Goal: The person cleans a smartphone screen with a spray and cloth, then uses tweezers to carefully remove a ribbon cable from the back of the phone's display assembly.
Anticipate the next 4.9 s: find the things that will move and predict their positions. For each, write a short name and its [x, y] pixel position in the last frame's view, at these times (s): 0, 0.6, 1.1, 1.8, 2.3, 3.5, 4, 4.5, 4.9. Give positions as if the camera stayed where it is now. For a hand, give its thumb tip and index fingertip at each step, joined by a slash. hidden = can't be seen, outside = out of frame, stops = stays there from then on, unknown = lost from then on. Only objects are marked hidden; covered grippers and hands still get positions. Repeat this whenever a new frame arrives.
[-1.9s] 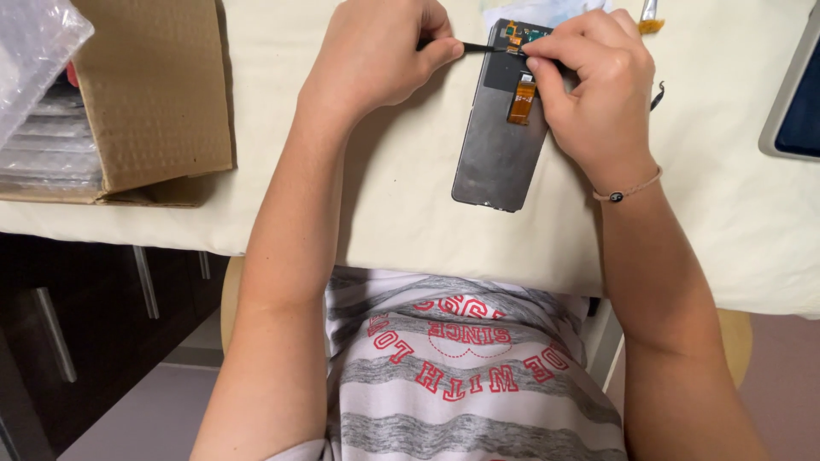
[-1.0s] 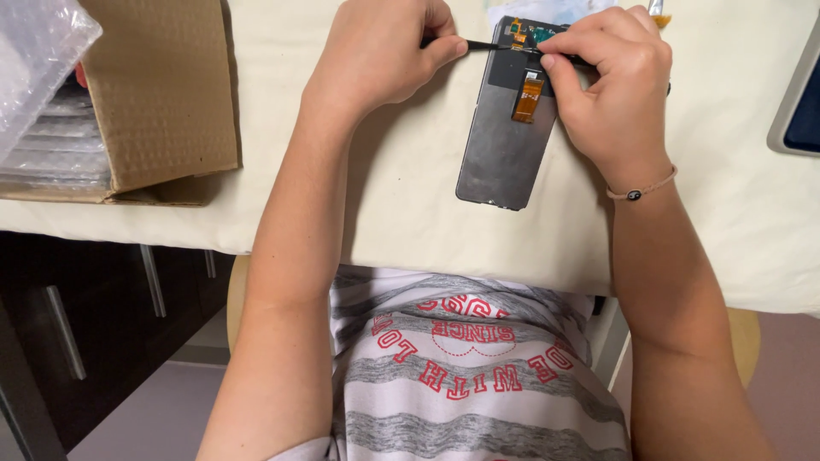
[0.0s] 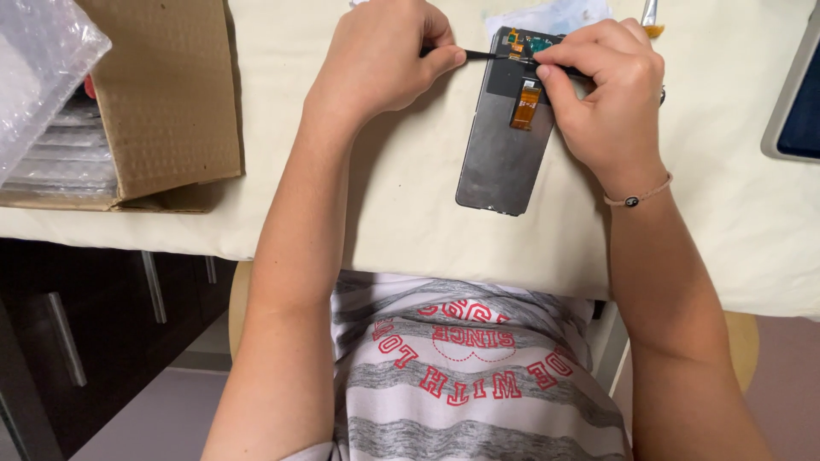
black straight tweezers: [474, 55] [471, 56] [476, 54] [485, 56] [483, 52] [499, 65] [503, 65] [498, 57] [476, 27]
black tweezers with silver tips: [574, 73] [569, 73] [569, 74] [607, 67] [608, 61] [596, 49] [593, 41] [587, 48] [438, 87]
small green tape piece: [539, 45] [539, 45] [539, 45] [539, 45] [539, 45] [538, 40] [547, 30] [515, 8] [403, 62]
left hand: [457, 52]/[434, 71] [457, 55]/[428, 72] [459, 54]/[442, 67] [468, 56]/[449, 66] [466, 54]/[441, 67] [484, 61]/[462, 76] [490, 62]/[460, 77] [483, 57]/[458, 73] [461, 36]/[426, 68]
right hand: [546, 62]/[539, 57] [540, 62]/[534, 57] [540, 61]/[533, 59] [580, 62]/[574, 51] [579, 49]/[568, 52] [578, 42]/[570, 44] [576, 35]/[567, 34] [565, 30]/[557, 31] [451, 73]/[438, 76]

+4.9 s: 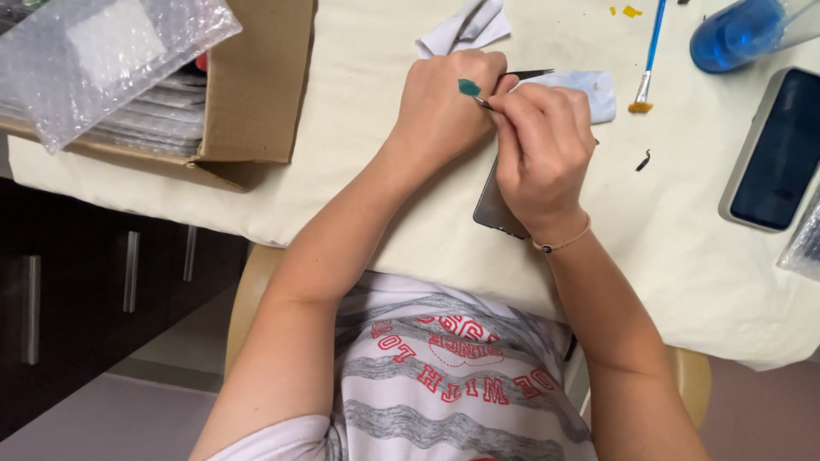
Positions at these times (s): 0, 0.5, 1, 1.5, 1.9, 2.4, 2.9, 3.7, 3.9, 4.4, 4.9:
black straight tweezers: [518, 74] [515, 71] [515, 70] [524, 117] stops
black tweezers with silver tips: [495, 110] [534, 122] [531, 115] [610, 125] [608, 129] [610, 126] [614, 128] [608, 126] stops
left hand: [503, 79]/[471, 98] [503, 73]/[475, 91] [483, 90]/[476, 92] [514, 112]/[486, 120] [507, 112]/[487, 116] stops
right hand: [508, 101]/[496, 102] [511, 106]/[511, 83] [504, 94]/[499, 83] [587, 112]/[581, 104] [586, 114]/[579, 108] [586, 113]/[582, 106] [593, 113]/[587, 107] [585, 111]/[580, 106] stops

